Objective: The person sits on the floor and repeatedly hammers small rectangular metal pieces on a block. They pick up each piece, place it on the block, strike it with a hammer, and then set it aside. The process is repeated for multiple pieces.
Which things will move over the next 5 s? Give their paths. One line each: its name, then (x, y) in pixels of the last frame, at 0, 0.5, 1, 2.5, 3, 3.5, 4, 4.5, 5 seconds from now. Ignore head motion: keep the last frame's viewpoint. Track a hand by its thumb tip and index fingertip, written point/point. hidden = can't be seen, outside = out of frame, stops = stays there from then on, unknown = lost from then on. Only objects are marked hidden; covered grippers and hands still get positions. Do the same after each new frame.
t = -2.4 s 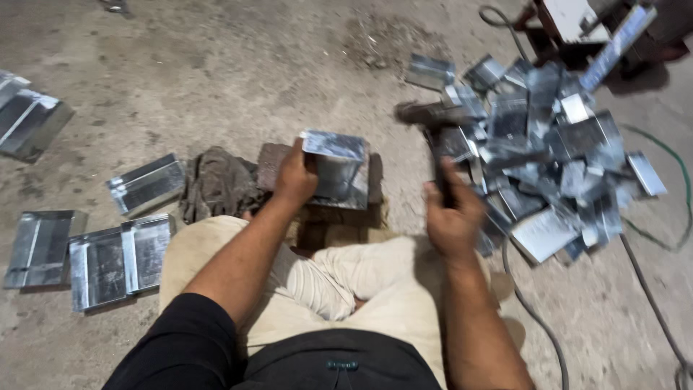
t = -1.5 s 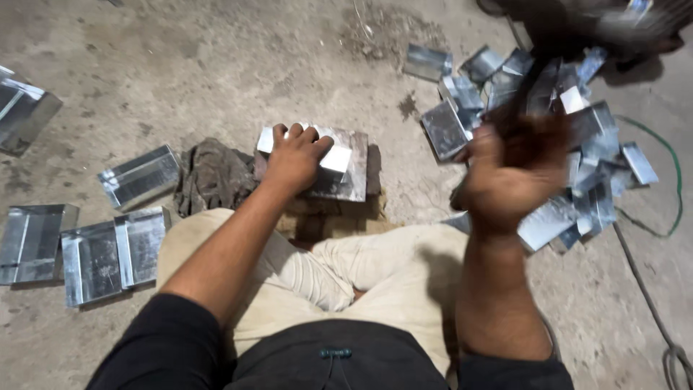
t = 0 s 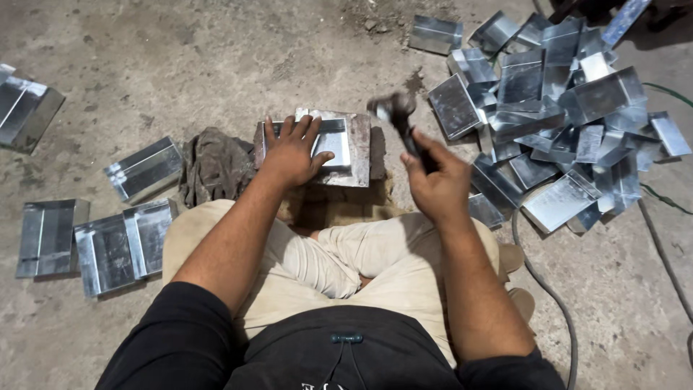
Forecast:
ball-peen hammer: (405, 130) (363, 116) (360, 125) (374, 164) (382, 162) (433, 102) (338, 99) (461, 104) (426, 141)
rectangular sheet-metal tray: (309, 144) (313, 149) (313, 152) (305, 134) (317, 167) (338, 143) (331, 142) (298, 150) (305, 144)
left hand: (329, 155)/(313, 118) (323, 151)/(309, 123) (321, 152)/(309, 124) (324, 148)/(298, 107) (311, 152)/(294, 132) (315, 146)/(307, 115) (315, 147)/(308, 124) (301, 136)/(319, 118) (327, 144)/(298, 114)
right hand: (405, 157)/(414, 134) (372, 139)/(369, 118) (372, 141)/(369, 122) (373, 180)/(378, 165) (381, 179)/(387, 163) (425, 136)/(440, 109) (344, 124)/(343, 91) (444, 132)/(471, 101) (419, 164)/(434, 140)

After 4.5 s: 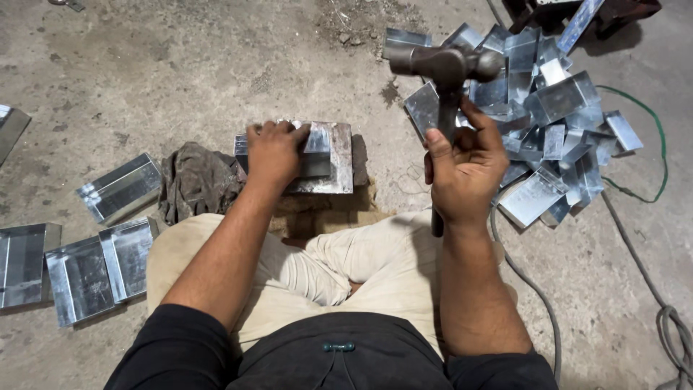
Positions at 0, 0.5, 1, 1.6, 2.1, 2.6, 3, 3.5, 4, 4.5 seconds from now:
ball-peen hammer: (447, 103) (414, 141) (421, 136) (375, 146) (379, 170) (379, 182) (381, 185) (383, 185) (491, 68) (384, 114)
rectangular sheet-metal tray: (287, 154) (293, 148) (294, 165) (286, 170) (305, 158) (320, 136) (316, 142) (319, 139) (336, 144) (326, 149)
left hand: (290, 140)/(307, 122) (316, 147)/(285, 118) (306, 171)/(278, 121) (296, 164)/(268, 136) (287, 144)/(279, 141) (297, 133)/(298, 119) (295, 132)/(299, 131) (297, 126)/(297, 133) (313, 145)/(304, 128) (306, 140)/(299, 125)
right hand: (433, 131)/(457, 100) (408, 164)/(422, 139) (417, 159)/(429, 138) (375, 169)/(382, 147) (378, 185)/(381, 171) (373, 193)/(380, 176) (374, 194)/(381, 177) (377, 197)/(384, 181) (452, 111)/(470, 102) (376, 141)/(391, 107)

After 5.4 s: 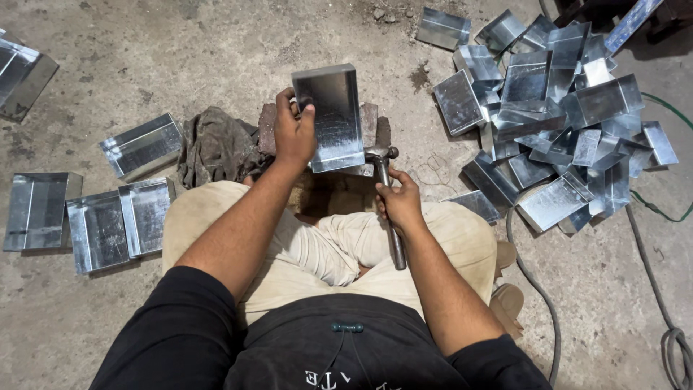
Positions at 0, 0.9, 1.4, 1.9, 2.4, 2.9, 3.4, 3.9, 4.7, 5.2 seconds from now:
ball-peen hammer: (384, 179) (356, 49) (355, 92) (412, 129) (392, 146) (357, 150) (342, 166) (363, 170) (366, 180) (377, 176)
rectangular sheet-metal tray: (330, 118) (343, 129) (340, 129) (321, 122) (302, 104) (298, 100) (296, 102) (295, 101) (593, 77) (603, 103)
left hand: (308, 106)/(297, 91) (318, 131)/(309, 105) (317, 129)/(308, 103) (299, 117)/(275, 92) (284, 107)/(248, 75) (282, 106)/(247, 73) (279, 105)/(242, 73) (278, 104)/(243, 67) (317, 107)/(308, 90) (270, 114)/(262, 98)
right hand: (378, 186)/(387, 170) (358, 91)/(355, 51) (363, 123)/(361, 89) (397, 152)/(415, 127) (391, 175)/(401, 152) (358, 176)/(362, 158) (350, 180)/(351, 161) (360, 184)/(374, 159) (561, 119)/(639, 87) (367, 192)/(380, 162)

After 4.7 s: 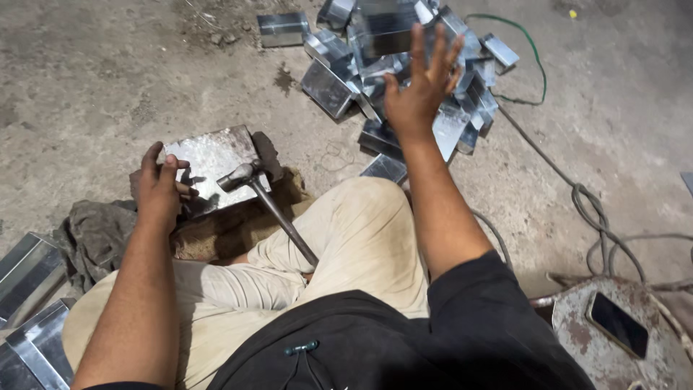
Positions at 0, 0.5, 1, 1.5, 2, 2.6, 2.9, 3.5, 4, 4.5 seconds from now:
ball-peen hammer: (265, 200) (273, 192) (275, 186) (272, 185) (274, 195) (284, 199) (269, 191) (246, 170) (269, 181) (282, 168)
rectangular sheet-metal tray: (390, 30) (405, 44) stops
rectangular sheet-metal tray: (45, 341) (45, 341) (45, 341) (32, 354) outside (150, 180) (147, 180) (143, 185) (158, 191) (138, 181)
left hand: (175, 158)/(161, 145) (128, 187)/(114, 174) (33, 348)/(0, 365) (116, 318)/(100, 324) (34, 317)/(28, 316) (154, 208)/(159, 200) (202, 203)/(168, 142) (203, 204)/(170, 146) (210, 203)/(171, 155) (179, 170)/(188, 153)
right hand: (389, 73)/(420, 25) (265, 213)/(262, 180) (267, 199)/(263, 167) (257, 197)/(255, 169) (269, 185)/(270, 162) (277, 202)/(278, 186) (271, 215)/(263, 179) (254, 196)/(239, 164) (275, 201)/(263, 169) (285, 189)/(278, 160)

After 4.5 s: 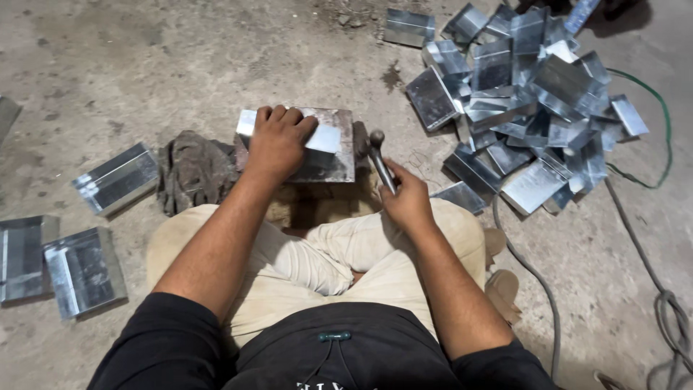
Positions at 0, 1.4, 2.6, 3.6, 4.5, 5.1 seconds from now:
ball-peen hammer: (381, 166) (377, 159) (360, 146) (365, 158) (626, 191) (565, 114)
rectangular sheet-metal tray: (289, 138) (287, 152) (291, 154) (301, 151) (314, 117) (271, 167)
left hand: (299, 135)/(312, 123) (295, 134)/(309, 123) (320, 147)/(298, 114) (311, 185)/(301, 117) (322, 159)/(289, 91) (289, 151)/(268, 140)
right hand: (382, 187)/(386, 158) (375, 173)/(381, 148) (363, 162)/(366, 141) (365, 177)/(370, 155) (527, 167)/(575, 153) (511, 147)/(556, 122)

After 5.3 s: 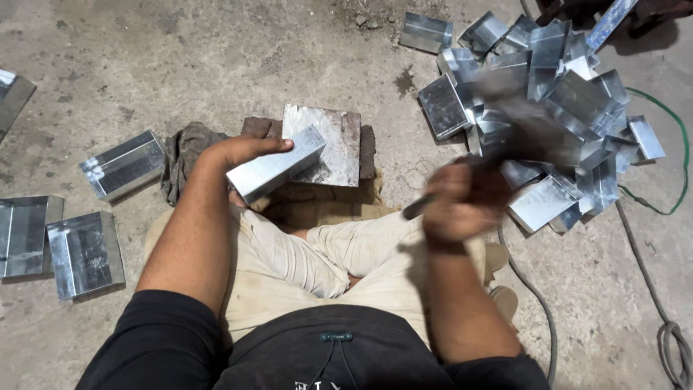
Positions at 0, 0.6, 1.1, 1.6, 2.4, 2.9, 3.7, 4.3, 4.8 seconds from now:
ball-peen hammer: (493, 152) (376, 162) (358, 165) (367, 173) (489, 127) (404, 132) (365, 86) (369, 133) (378, 143)
rectangular sheet-metal tray: (276, 166) (287, 141) (283, 141) (282, 149) (281, 141) (285, 146) (330, 146) (289, 137) (286, 140)
left hand: (288, 147)/(272, 143) (305, 170)/(292, 110) (306, 140)/(282, 111) (275, 181)/(287, 122) (287, 137)/(298, 129) (287, 142)/(295, 124) (299, 141)/(303, 114) (295, 131)/(313, 121) (291, 130)/(306, 113)
right hand: (440, 169)/(466, 155) (374, 184)/(384, 161) (360, 185)/(367, 164) (367, 188)/(373, 170) (452, 163)/(471, 149) (395, 157)/(410, 126) (368, 121)/(377, 79) (372, 161)/(377, 133) (376, 167)/(385, 142)

